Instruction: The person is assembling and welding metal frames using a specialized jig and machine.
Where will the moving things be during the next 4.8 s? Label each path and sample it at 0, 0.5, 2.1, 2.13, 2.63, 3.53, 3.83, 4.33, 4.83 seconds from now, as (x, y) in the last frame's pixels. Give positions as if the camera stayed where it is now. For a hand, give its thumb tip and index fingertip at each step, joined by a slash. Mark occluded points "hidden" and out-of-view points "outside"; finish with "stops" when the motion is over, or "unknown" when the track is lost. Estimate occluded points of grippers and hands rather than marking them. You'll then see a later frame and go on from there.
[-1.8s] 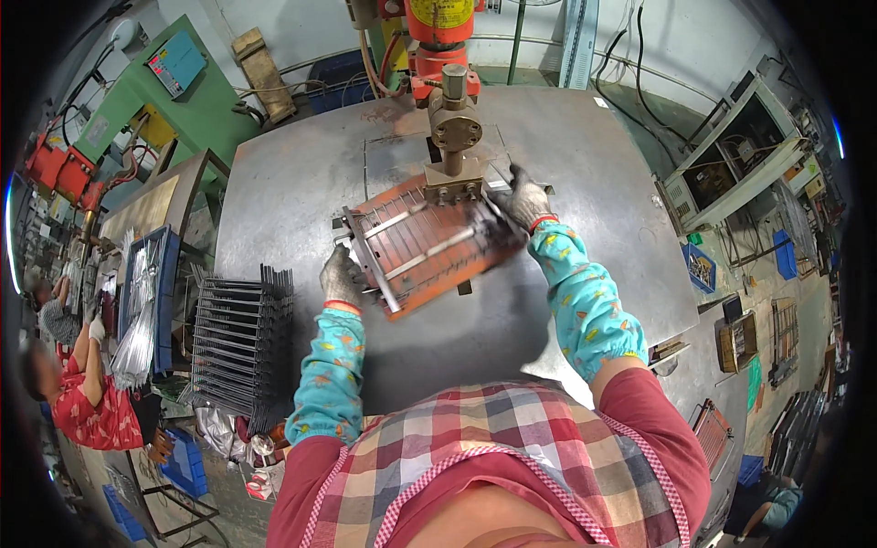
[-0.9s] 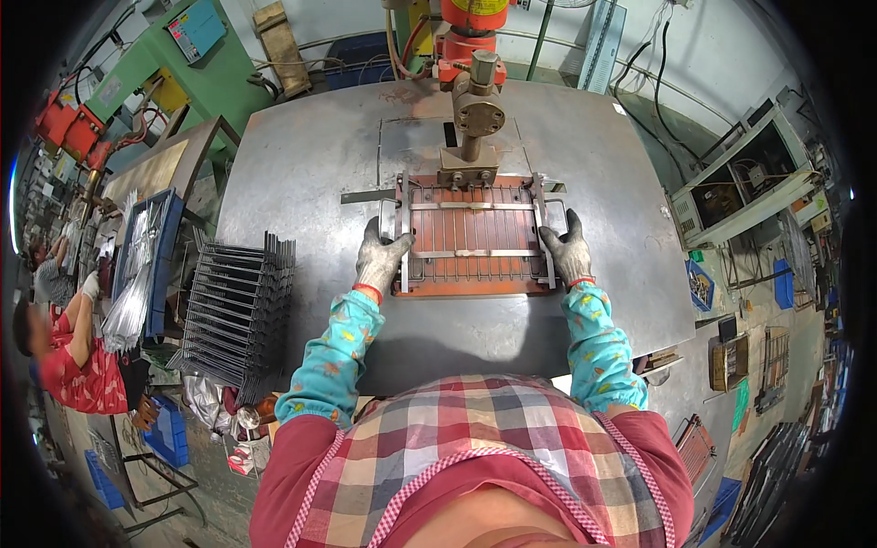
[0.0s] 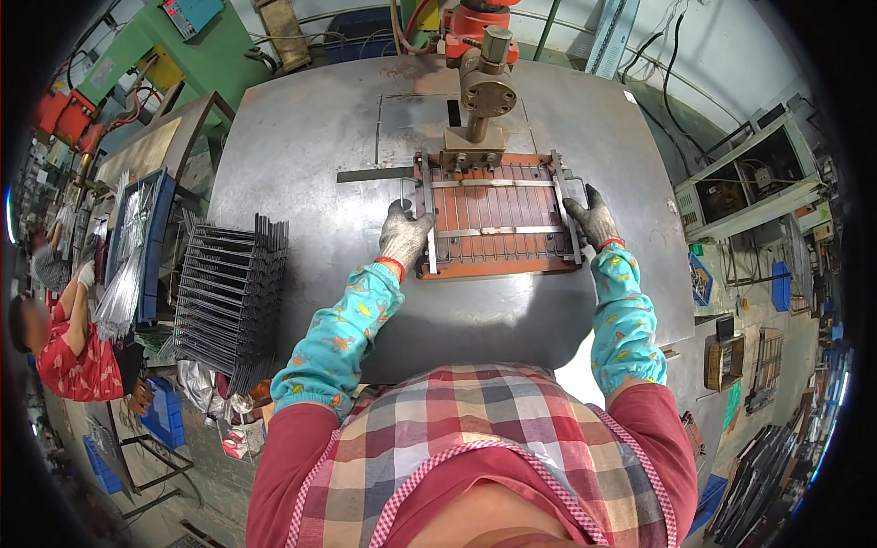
red welding jig with handles: (496, 215) (494, 216) (456, 267) (459, 267) (460, 270) (461, 274) (464, 272) stops
ladder-shaped metal clamp frame: (496, 208) (494, 209) (624, 245) (636, 243) (646, 268) (652, 275) stops
welded wire rack: (496, 215) (494, 216) (459, 266) (459, 266) (459, 266) (460, 271) (466, 268) (447, 279) (204, 285)
left hand: (432, 217)/(408, 209) (429, 218)/(406, 210) (386, 207)/(366, 205) (388, 207)/(369, 207) (390, 211)/(364, 219) (387, 207)/(369, 217) (394, 179)/(384, 191) (389, 285)/(392, 272) (171, 341)/(183, 331)
right hand: (565, 203)/(588, 189) (563, 201)/(586, 187) (678, 274)/(681, 258) (689, 279)/(692, 266) (639, 251)/(655, 249) (525, 192)/(538, 201) (533, 185)/(541, 191) (543, 191)/(544, 193) (566, 214)/(562, 216)

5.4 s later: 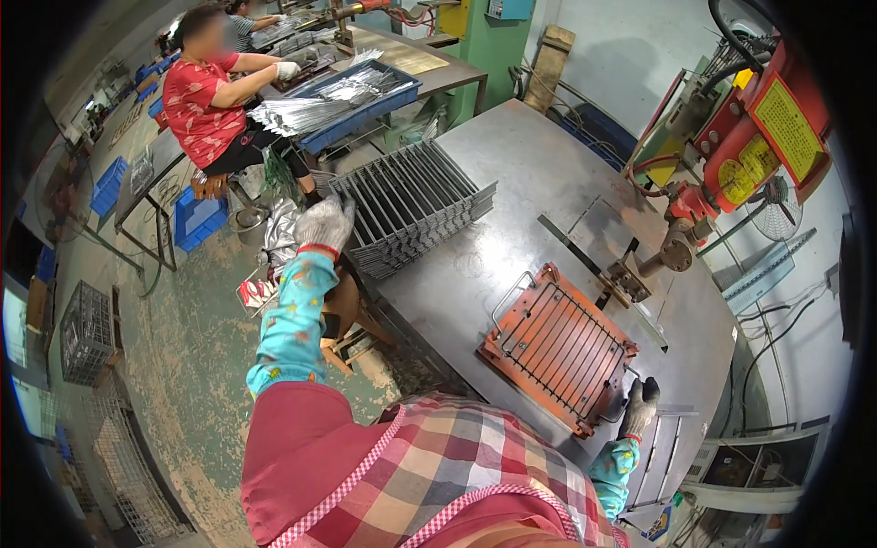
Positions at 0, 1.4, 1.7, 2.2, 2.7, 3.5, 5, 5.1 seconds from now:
red welding jig with handles: (559, 349) outside outside outside outside outside outside outside
left hand: (357, 197)/(339, 206) outside outside outside/(503, 545) outside outside outside outside
right hand: (639, 384)/(646, 381) outside outside outside outside outside outside outside

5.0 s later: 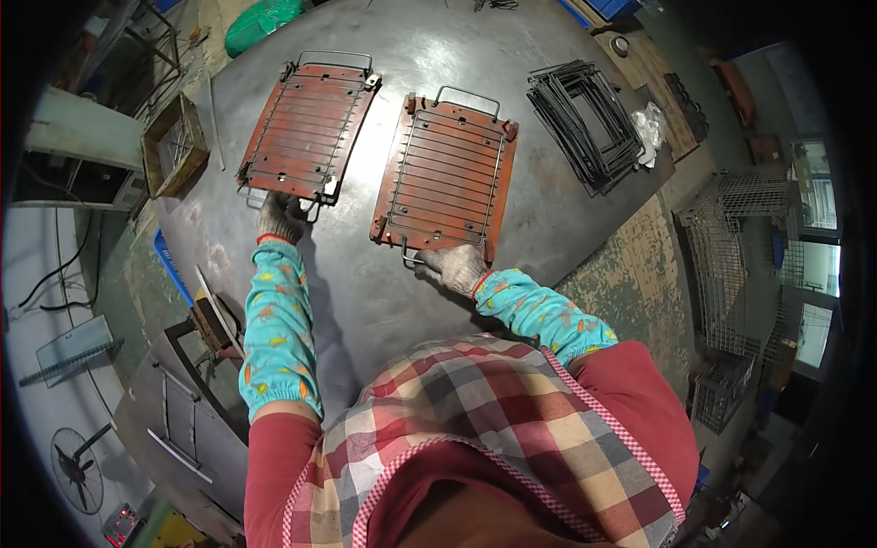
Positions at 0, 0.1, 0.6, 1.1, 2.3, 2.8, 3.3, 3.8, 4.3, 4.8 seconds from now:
red welding jig with handles: (445, 178) (455, 177) (448, 180) (420, 147) (420, 147) (420, 147) (420, 147) (420, 147) hidden hidden
red welding jig with handles: (310, 132) (318, 137) (307, 257) (325, 315) (335, 319) (336, 315) (336, 311) (268, 440) (268, 529) (256, 516)
ladder-shaped metal clamp frame: (180, 418) (180, 418) (180, 418) (180, 418) (312, 372) (322, 353) (323, 346) (267, 458) (264, 513) (252, 507)
welded wire rack: (310, 132) (318, 137) (307, 257) (325, 315) (335, 319) (336, 315) (336, 311) (268, 440) (268, 529) (256, 516)
rectangular wire frame: (445, 178) (455, 176) (449, 180) (416, 153) (416, 153) (416, 153) (416, 153) hidden hidden hidden
left hand: (283, 189)/(285, 197) (276, 197)/(282, 207) (302, 334)/(309, 339) (321, 368)/(337, 369) (326, 378)/(329, 378) (327, 373)/(325, 379) (321, 373)/(314, 378) (295, 491)/(299, 490) (298, 544)/(306, 542) (284, 534)/(294, 533)
right hand: (422, 272)/(429, 257) (427, 271)/(435, 260) (429, 269)/(432, 253) (324, 195)/(326, 171) (371, 271)/(373, 254) (374, 268)/(376, 241) (365, 250)/(375, 226) (252, 371)/(245, 335) (227, 487)/(217, 466) (212, 478)/(203, 457)

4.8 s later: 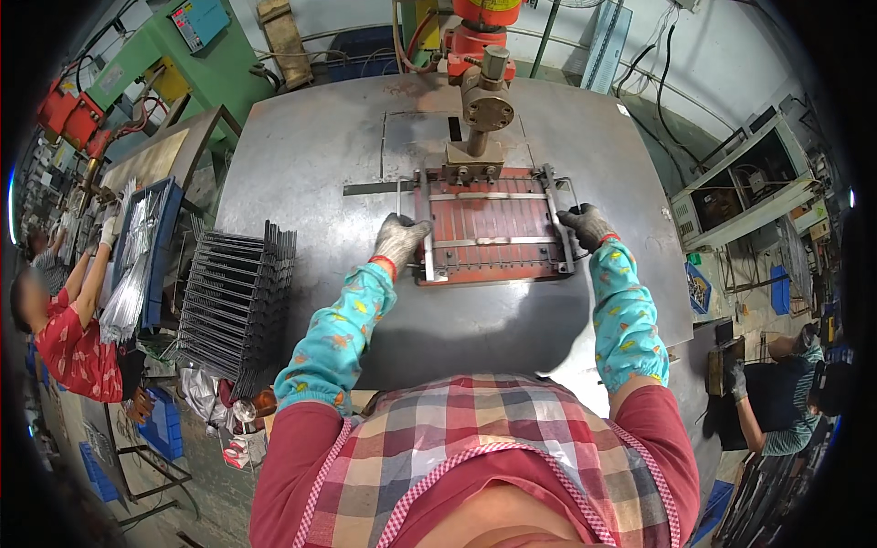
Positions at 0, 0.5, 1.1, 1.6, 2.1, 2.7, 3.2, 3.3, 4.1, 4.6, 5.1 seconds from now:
red welding jig with handles: (491, 225) (496, 226) (445, 229) (442, 222) (463, 219) (477, 225) (497, 227) (498, 226) (447, 229) (459, 273) (455, 269)
ladder-shaped metal clamp frame: (491, 219) (496, 221) (445, 224) (443, 215) (464, 212) (478, 219) (497, 220) (496, 220) (447, 222) (459, 270) (630, 228)
welded wire rack: (491, 225) (495, 226) (442, 230) (439, 223) (461, 219) (476, 225) (496, 228) (497, 227) (445, 229) (457, 271) (453, 266)
left hand: (429, 226)/(411, 229) (437, 229)/(417, 231) (375, 230)/(364, 235) (358, 221)/(354, 235) (437, 237)/(409, 219) (412, 226)/(370, 201) (434, 228)/(392, 203) (435, 227)/(392, 203) (374, 229)/(348, 213) (382, 253)/(349, 240) (385, 205)/(370, 206)
right hand: (559, 214)/(573, 218) (564, 216)/(575, 219) (516, 221)/(532, 221) (516, 204)/(533, 192) (529, 213)/(563, 189) (548, 212)/(568, 192) (564, 214)/(583, 204) (564, 214)/(584, 204) (516, 218)/(542, 205) (528, 279)/(543, 248) (678, 275)/(678, 263)

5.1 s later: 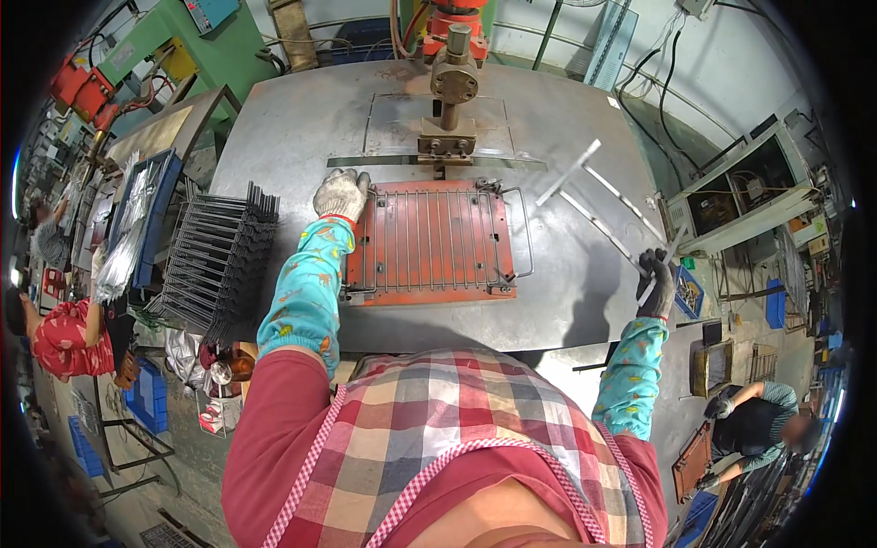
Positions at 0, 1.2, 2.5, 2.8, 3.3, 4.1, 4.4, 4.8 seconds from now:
red welding jig with handles: (430, 242) (429, 246) (432, 257) (496, 347) (580, 506) (569, 503) stops
welded wire rack: (428, 240) (200, 243) hidden hidden hidden hidden hidden hidden
left hand: (365, 178)/(352, 179) (161, 280)/(161, 268) (344, 244)/(341, 245) (361, 285)/(362, 297) (587, 417)/(579, 427) (571, 443)/(563, 432) stops
right hand: (659, 260)/(659, 250) (522, 204)/(529, 182) (528, 248)/(530, 246) (539, 304)/(545, 303) (564, 501)/(561, 499) outside outside outside

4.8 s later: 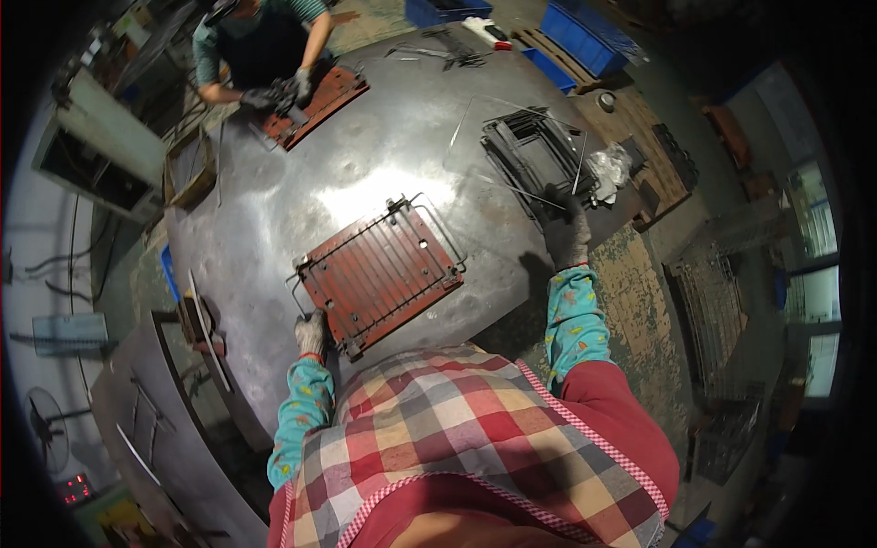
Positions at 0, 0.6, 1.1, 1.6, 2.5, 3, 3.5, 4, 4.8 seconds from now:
red welding jig with handles: (378, 277) (376, 278) (375, 280) (359, 286) (420, 158) (411, 157) stops
ladder-shaped metal clamp frame: (144, 427) (144, 427) (144, 427) (144, 427) (146, 418) (192, 403) (302, 284) (379, 289) (381, 288)
rectangular wire frame: (518, 151) (420, 220) (358, 277) (358, 283) (420, 158) (411, 157) stops
left hand: (316, 309)/(317, 321) (325, 306)/(319, 315) (321, 305)/(317, 316) (309, 337)/(317, 341) (164, 401)/(155, 416) (246, 389)/(237, 387) (293, 359)/(301, 364) (306, 356)/(311, 364) (287, 358)/(284, 358)
right hand: (567, 199)/(558, 194) (493, 213)/(485, 216) (418, 291)/(419, 260) (401, 254)/(402, 239) (414, 214)/(418, 204) (258, 341)/(269, 332) (357, 281)/(360, 282) (433, 283)/(433, 287) (434, 282)/(431, 290)

